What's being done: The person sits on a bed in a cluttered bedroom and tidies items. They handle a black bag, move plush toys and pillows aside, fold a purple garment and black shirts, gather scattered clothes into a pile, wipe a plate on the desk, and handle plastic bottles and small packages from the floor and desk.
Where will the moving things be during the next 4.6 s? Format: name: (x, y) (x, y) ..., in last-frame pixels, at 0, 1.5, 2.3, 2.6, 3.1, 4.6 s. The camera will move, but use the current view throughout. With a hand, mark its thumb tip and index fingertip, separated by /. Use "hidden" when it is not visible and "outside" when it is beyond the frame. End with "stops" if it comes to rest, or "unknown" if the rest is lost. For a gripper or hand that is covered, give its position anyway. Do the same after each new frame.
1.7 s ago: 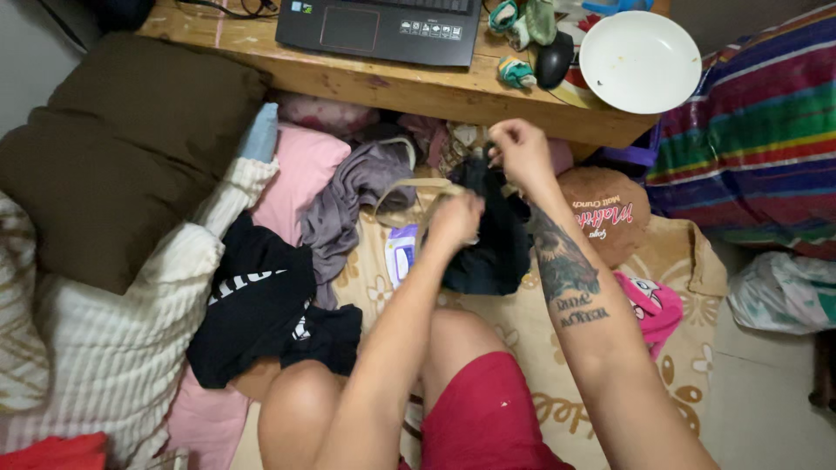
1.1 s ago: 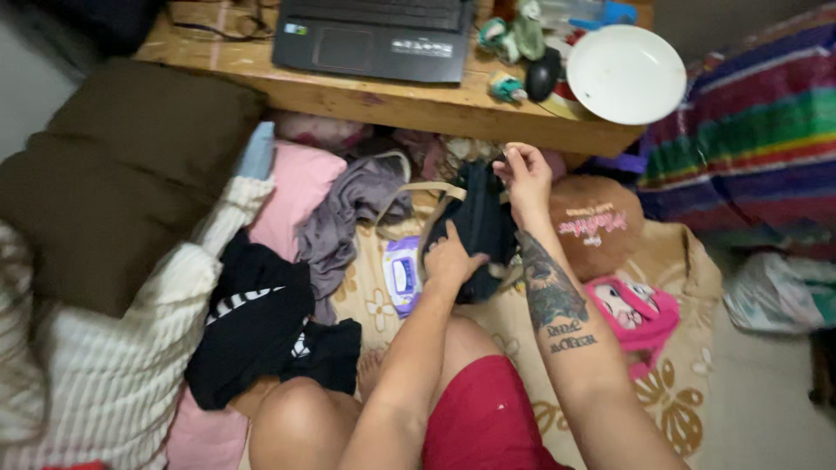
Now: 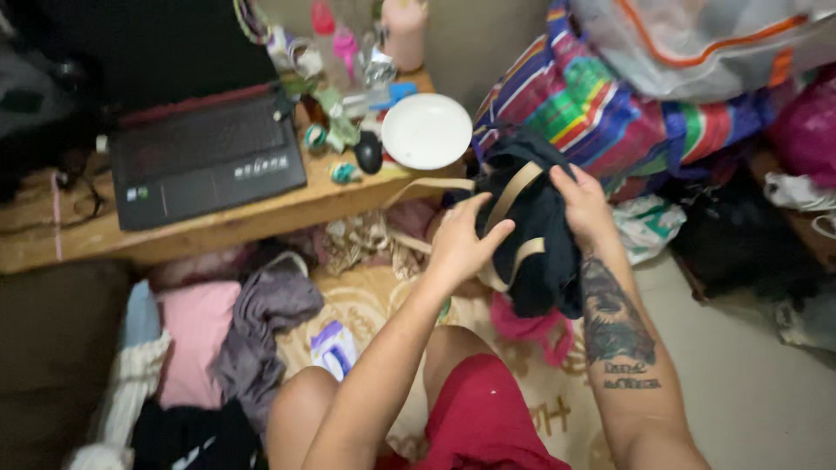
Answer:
black bag with beige straps: (529, 222) (503, 119) (512, 121) stops
round brown plush cushion: (481, 245) (481, 245) (465, 237) (473, 234) (443, 251) outside
pink cartoon fabric bag: (533, 326) (533, 326) (533, 326) (533, 326) (530, 290) (615, 23)
left hand: (513, 224)/(484, 189) (527, 186)/(502, 150) (403, 283)/(391, 262) (416, 295)/(406, 274) (431, 267)/(419, 251) outside
right hand: (557, 171)/(543, 162) (527, 134)/(549, 107) (454, 292)/(463, 249) (475, 263)/(475, 242) (538, 295)/(553, 295) outside

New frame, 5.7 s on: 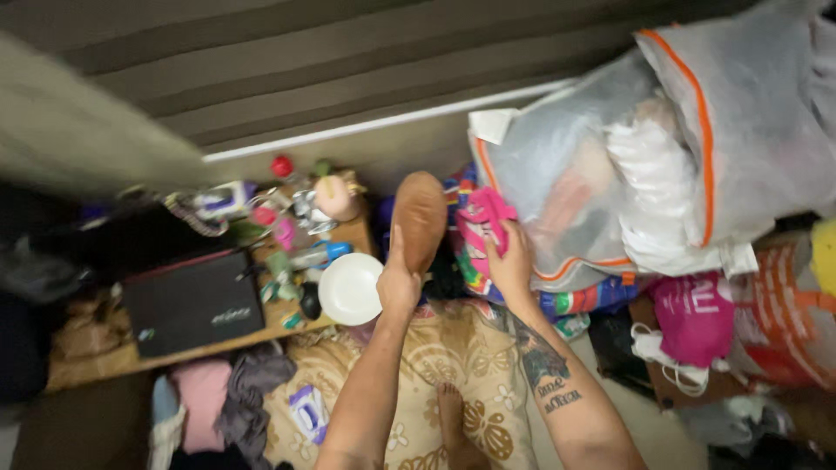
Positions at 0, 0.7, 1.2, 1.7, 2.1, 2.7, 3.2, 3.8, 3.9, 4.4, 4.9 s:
round brown plush cushion: (418, 222) (200, 379) outside outside outside outside outside stops
pink cartoon fabric bag: (486, 228) (496, 202) (496, 202) hidden hidden hidden hidden hidden hidden hidden hidden
left hand: (411, 268)/(397, 226) outside outside outside outside outside outside outside outside outside outside
right hand: (485, 238)/(500, 220) (216, 464)/(193, 437) outside outside outside outside outside outside outside outside outside/(262, 447)

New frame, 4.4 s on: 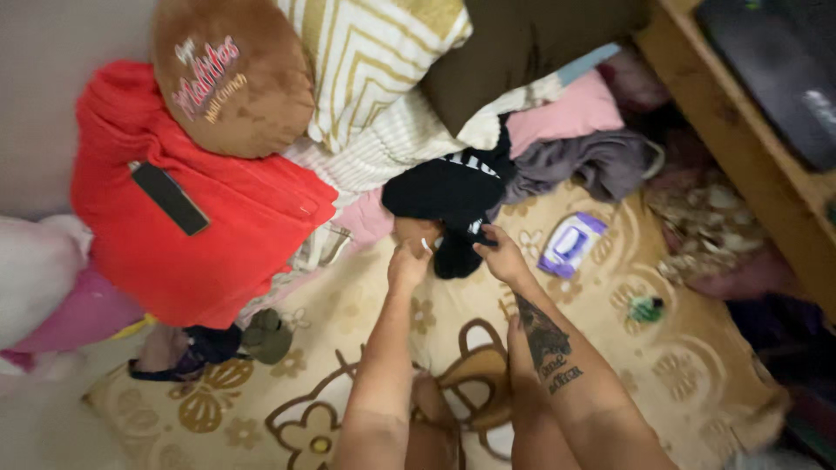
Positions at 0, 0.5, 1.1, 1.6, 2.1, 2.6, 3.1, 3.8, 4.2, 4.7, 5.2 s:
round brown plush cushion: (235, 72) (235, 72) (235, 72) (235, 72) (235, 72) (181, 17) (165, 19) (156, 25) (179, 21) stops
round brown plush cushion: (417, 235) (421, 240) (392, 250) (438, 205) (464, 29) outside outside outside outside outside outside
black shirt with white print: (453, 202) (450, 210) (493, 211) (450, 206) stops
left hand: (430, 250)/(411, 246) (432, 234)/(402, 227) (381, 256)/(383, 253) (340, 227)/(351, 203) (305, 175)/(281, 160) (159, 79)/(144, 96) (62, 17)/(78, 21) (211, 80)/(168, 32) outside (568, 160)/(553, 122) (568, 210)/(553, 179)
right hand: (476, 248)/(486, 227) (466, 208)/(502, 186) (570, 241)/(579, 241) (537, 188)/(519, 147) (526, 69)/(533, 27) outside outside outside (460, 79)/(532, 55) (643, 228)/(683, 225) (646, 239)/(657, 240)

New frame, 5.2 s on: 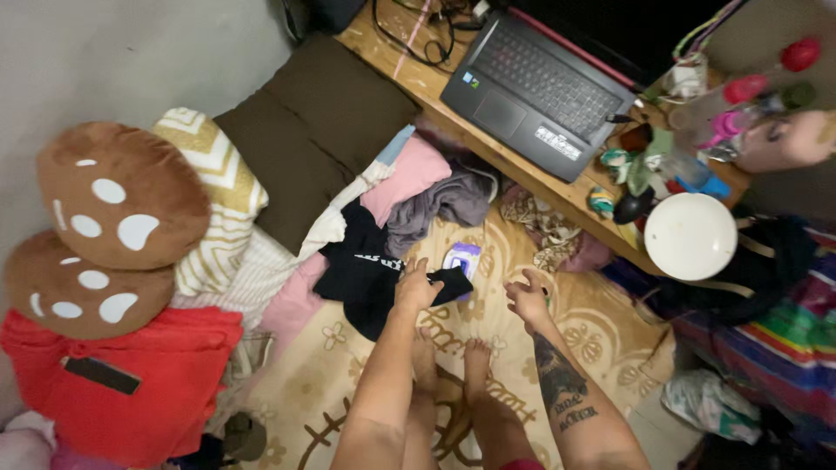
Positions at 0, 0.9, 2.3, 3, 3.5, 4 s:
purple fleece animal hood: (440, 209) (456, 232) outside outside outside outside
left hand: (440, 286)/(423, 260) (484, 300)/(483, 302) outside outside outside outside
right hand: (506, 285)/(522, 272) (499, 248)/(506, 249) outside outside outside outside

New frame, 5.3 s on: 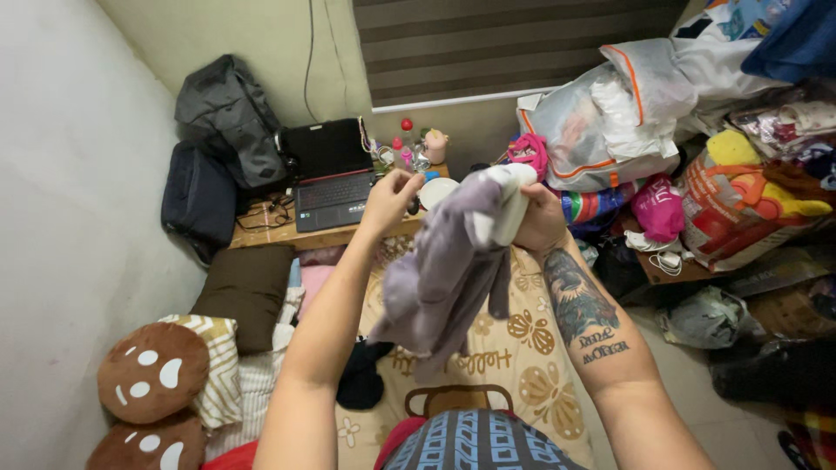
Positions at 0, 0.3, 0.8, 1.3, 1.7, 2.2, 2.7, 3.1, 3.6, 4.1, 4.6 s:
purple fleece animal hood: (451, 261) (469, 249) (457, 221) (449, 216) (448, 227) (450, 222) (459, 207) (460, 214) (457, 230) (447, 221) (386, 223)
left hand: (424, 181)/(418, 185) (458, 199)/(451, 194) (442, 161)/(454, 151) (403, 181)/(405, 168) (409, 185)/(410, 181) (410, 161)/(413, 162) (455, 146)/(444, 138) (444, 175)/(431, 163) (434, 209)/(429, 195) (433, 165)/(439, 160) (347, 192)/(342, 195)
right hand: (525, 190)/(497, 178) (493, 207)/(479, 185) (496, 206)/(500, 171) (511, 168)/(504, 158) (517, 174)/(509, 165) (516, 160)/(508, 153) (490, 174)/(485, 167) (508, 158)/(510, 149) (498, 182)/(511, 164) (465, 200)/(490, 158) (400, 186)/(404, 156)

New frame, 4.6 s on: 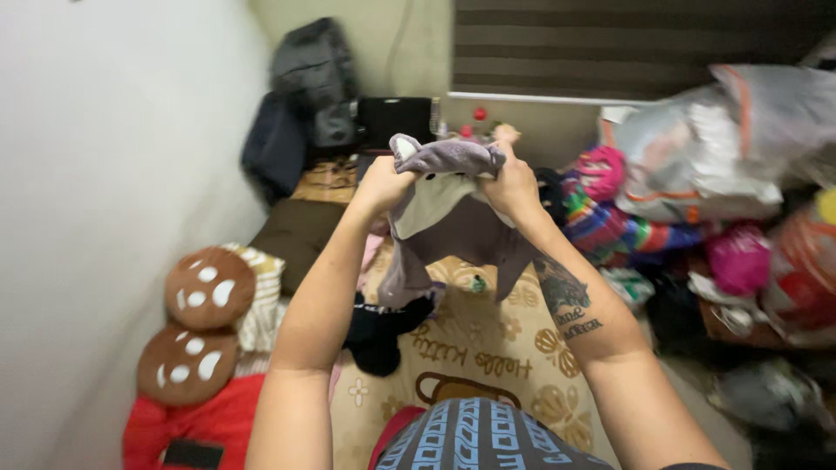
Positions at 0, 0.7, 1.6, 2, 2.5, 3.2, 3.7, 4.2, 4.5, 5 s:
purple fleece animal hood: (451, 209) (361, 232) (404, 230) (420, 219) (438, 190) (457, 173) (462, 200) (467, 248) (450, 216) (450, 225)
left hand: (423, 170)/(417, 172) (327, 198)/(330, 197) (405, 164)/(401, 147) (387, 141)/(385, 137) (422, 151)/(414, 146) (447, 164)/(434, 133) (444, 242)/(456, 215) (456, 176)/(464, 176) (451, 176)/(455, 161) (436, 200)/(447, 181)
right hand: (474, 176)/(486, 149) (364, 195)/(371, 172) (423, 198)/(424, 150) (483, 234)/(485, 225) (490, 179)/(473, 179) (465, 173)/(454, 159) (511, 121)/(481, 128) (515, 170)/(509, 169) (465, 182)/(461, 152) (483, 176)/(484, 174)

